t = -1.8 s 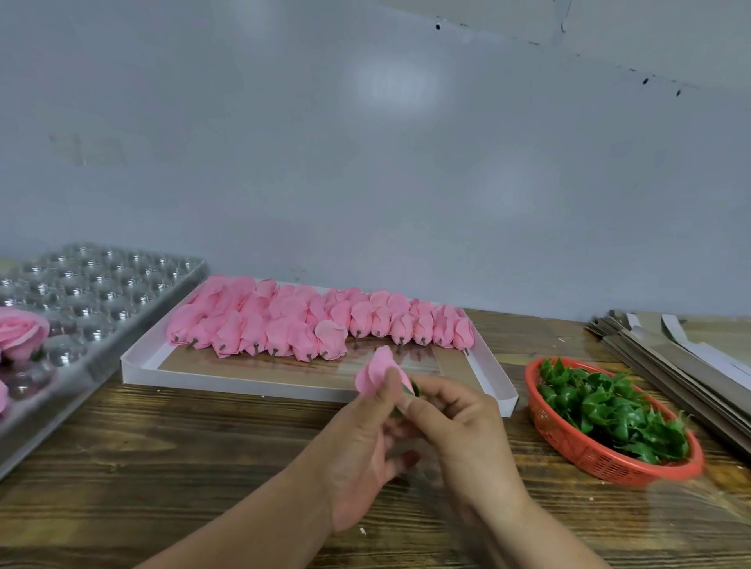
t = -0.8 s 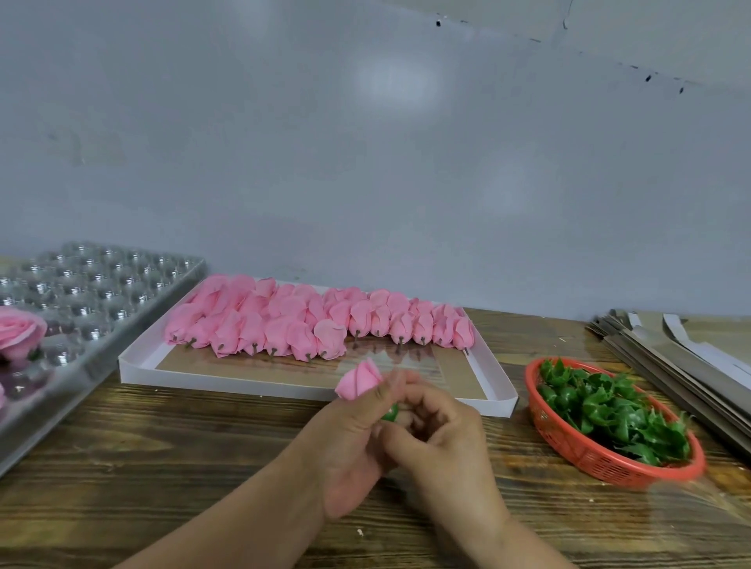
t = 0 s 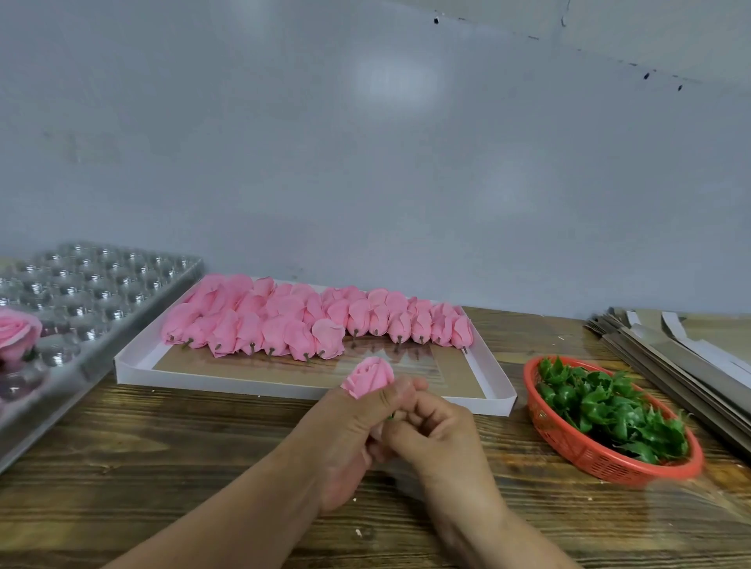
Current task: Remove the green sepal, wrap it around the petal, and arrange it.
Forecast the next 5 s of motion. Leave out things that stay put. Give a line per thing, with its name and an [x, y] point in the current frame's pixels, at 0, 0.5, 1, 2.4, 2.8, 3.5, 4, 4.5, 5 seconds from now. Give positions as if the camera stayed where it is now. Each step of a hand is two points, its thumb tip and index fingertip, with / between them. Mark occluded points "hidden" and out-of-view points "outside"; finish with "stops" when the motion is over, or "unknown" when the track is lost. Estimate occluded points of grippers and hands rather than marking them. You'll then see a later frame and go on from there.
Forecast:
pink rose with green sepal: [370, 381] [364, 384] [369, 384] [361, 380] [381, 388] [390, 397] [393, 399] [392, 398] [388, 404]
left hand: [416, 387]/[430, 391] [402, 367]/[426, 387] [426, 406]/[437, 402] [413, 394]/[417, 399] [437, 434]/[422, 425] [433, 450]/[435, 434] [437, 453]/[451, 421] [431, 457]/[442, 424] [430, 464]/[434, 441]
right hand: [367, 428]/[376, 433] [354, 437]/[365, 400] [363, 435]/[362, 430] [417, 390]/[421, 387] [408, 408]/[397, 394] [407, 394]/[411, 423] [397, 398]/[402, 435] [404, 412]/[406, 416] [398, 398]/[407, 414]

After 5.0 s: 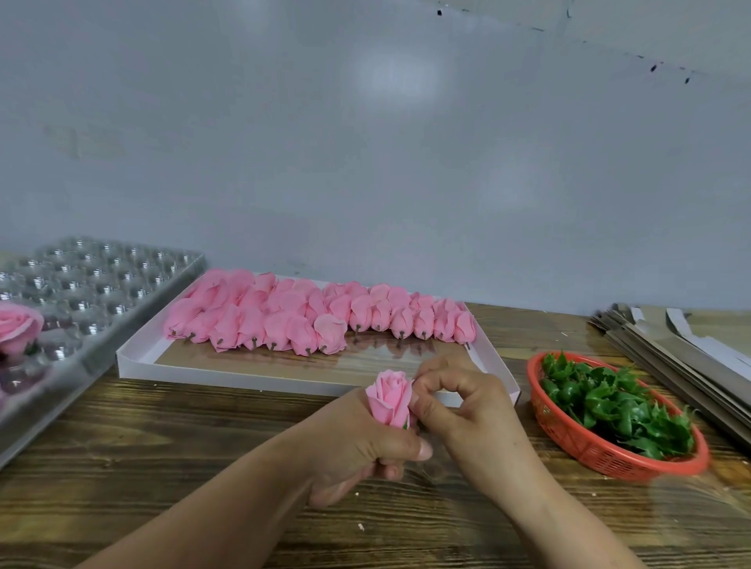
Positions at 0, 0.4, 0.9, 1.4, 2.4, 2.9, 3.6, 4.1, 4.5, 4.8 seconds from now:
pink rose with green sepal: [391, 399] [374, 383] [394, 393] [399, 399] [405, 401] [385, 375] [381, 365] [376, 372] [365, 372] [372, 378]
left hand: [433, 458]/[437, 435] [412, 370]/[435, 375] [387, 334]/[451, 379] [424, 408]/[433, 401] [423, 407]/[438, 391] [416, 383]/[416, 374] [425, 366]/[438, 368] [439, 403]/[437, 387] [414, 385]/[419, 371] [427, 386]/[431, 386]
right hand: [401, 392]/[410, 409] [398, 416]/[394, 413] [393, 397]/[413, 395] [413, 387]/[417, 394] [425, 395]/[426, 386] [431, 386]/[430, 380] [380, 404]/[382, 384] [380, 424]/[362, 400] [401, 411]/[382, 413] [383, 436]/[364, 406]

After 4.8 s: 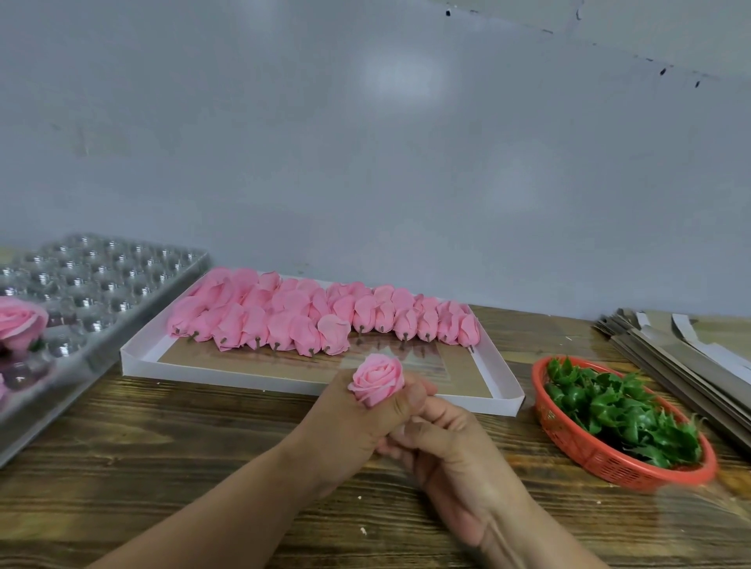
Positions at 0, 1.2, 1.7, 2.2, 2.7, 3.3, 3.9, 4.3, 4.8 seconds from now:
pink rose with green sepal: [377, 380] [421, 451] [401, 414] [400, 413] [389, 401] [387, 402] [396, 406] [377, 386] [359, 382]
left hand: [432, 389]/[436, 389] [465, 493]/[461, 473] [415, 420]/[424, 438] [413, 419]/[426, 435] [414, 408]/[426, 424] [423, 417]/[436, 428] [440, 425]/[438, 412] [414, 381]/[404, 427] [387, 363]/[401, 391]
right hand: [386, 439]/[368, 408] [403, 425]/[414, 430] [388, 427]/[397, 412] [399, 399]/[397, 403] [388, 412]/[393, 395] [397, 405]/[393, 399] [406, 379]/[426, 405] [408, 406]/[406, 418] [368, 435]/[359, 427]

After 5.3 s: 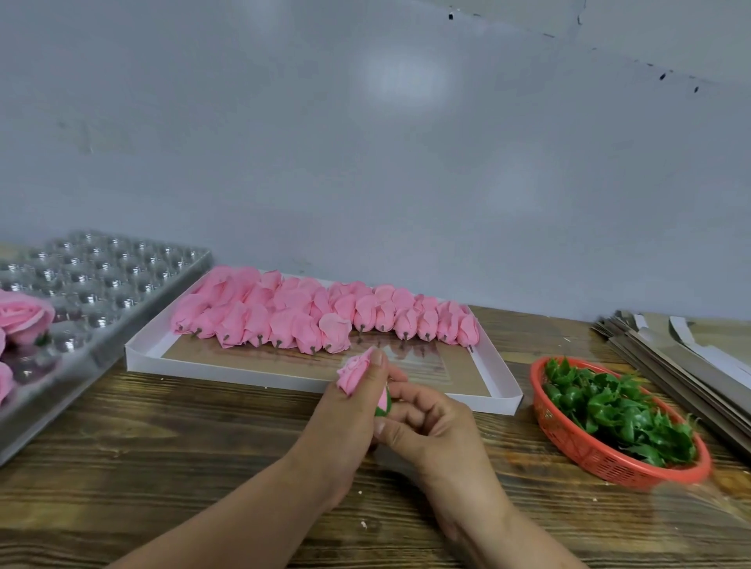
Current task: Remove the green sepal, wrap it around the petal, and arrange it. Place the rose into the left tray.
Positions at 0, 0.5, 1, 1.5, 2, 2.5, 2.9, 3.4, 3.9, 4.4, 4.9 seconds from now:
pink rose with green sepal: [363, 379] [374, 387] [377, 389] [392, 378] [388, 387] [202, 333] outside [32, 297] [48, 330] [26, 356] [32, 361]
left hand: [382, 352]/[410, 374] [390, 358]/[425, 376] [389, 355]/[426, 373] [427, 398]/[428, 404] [408, 404]/[408, 391] [230, 341]/[221, 306] [18, 311]/outside [61, 315]/[32, 312] [68, 342]/[47, 333] [29, 370]/outside [30, 369]/outside
right hand: [366, 425]/[364, 393] [365, 423]/[377, 398] [372, 423]/[380, 398] [389, 407]/[394, 402] [381, 420]/[384, 409] [344, 443]/[366, 381] [345, 444]/[355, 403] [349, 445]/[355, 406] stops

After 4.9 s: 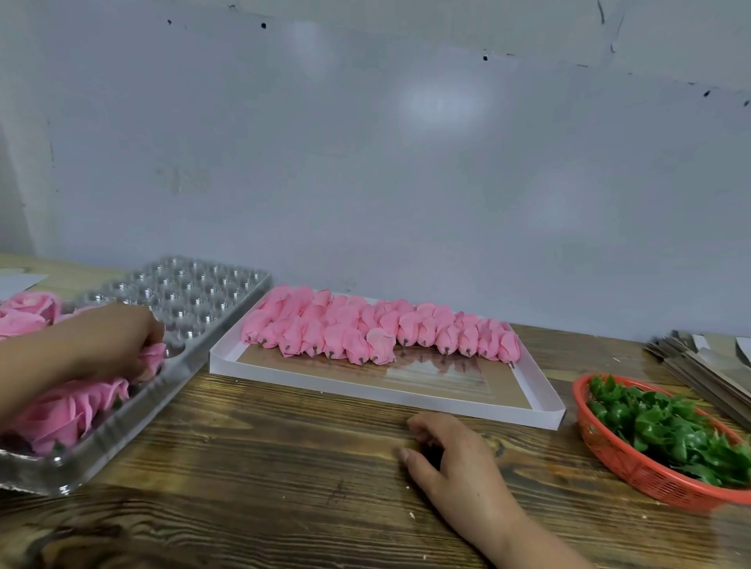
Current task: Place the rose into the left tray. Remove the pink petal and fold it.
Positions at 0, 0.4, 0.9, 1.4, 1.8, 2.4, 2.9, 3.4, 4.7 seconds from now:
pink petal rosebud: [381, 346] [381, 346] [381, 346] [381, 346] [381, 346] [377, 345] [378, 347] [405, 344] [416, 378]
left hand: [140, 368]/[123, 353] [135, 360]/[111, 351] [200, 334]/[203, 301] [438, 402]/[442, 433] [430, 412]/[432, 435] [425, 415]/[430, 430] [418, 419]/[432, 428] [430, 411]/[437, 432] [459, 375]/[462, 374]
right hand: [396, 444]/[398, 412] [397, 447]/[397, 414] [394, 446]/[394, 420] [441, 440]/[435, 446] [437, 376]/[426, 376] [384, 361]/[376, 349] [381, 345]/[383, 339] [405, 339]/[406, 343] [432, 394]/[416, 384]

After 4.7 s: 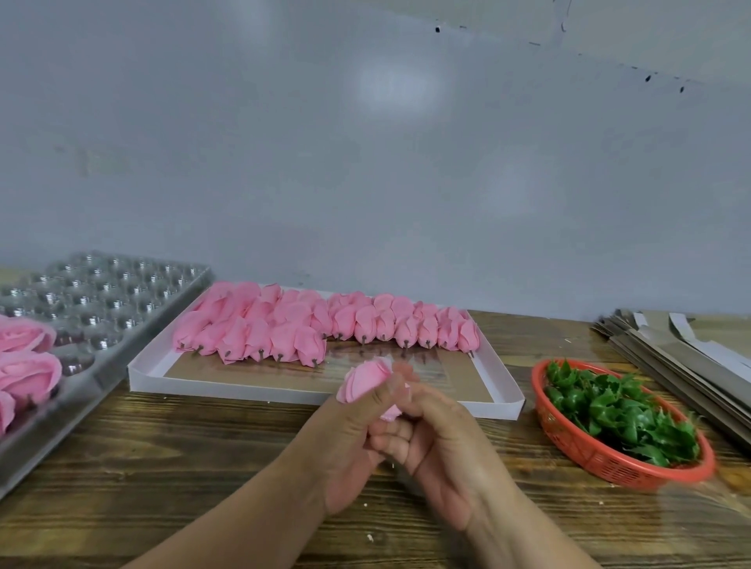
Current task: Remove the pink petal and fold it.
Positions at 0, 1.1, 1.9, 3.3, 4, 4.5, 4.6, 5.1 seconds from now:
pink petal rosebud: [370, 388] [381, 375] [372, 388] [367, 387] [371, 386] [367, 386] stops
left hand: [417, 382]/[421, 377] [412, 388]/[429, 380] [422, 382]/[427, 393] [407, 376]/[425, 396] [416, 385]/[433, 396] [427, 392]/[431, 399] [412, 395]/[434, 396] [397, 361]/[409, 399]
right hand: [388, 404]/[370, 394] [379, 403]/[381, 386] [375, 415]/[364, 413] [345, 443]/[358, 437] [357, 429]/[363, 434] [356, 427]/[362, 429] [366, 427]/[365, 426] [366, 434]/[370, 444]

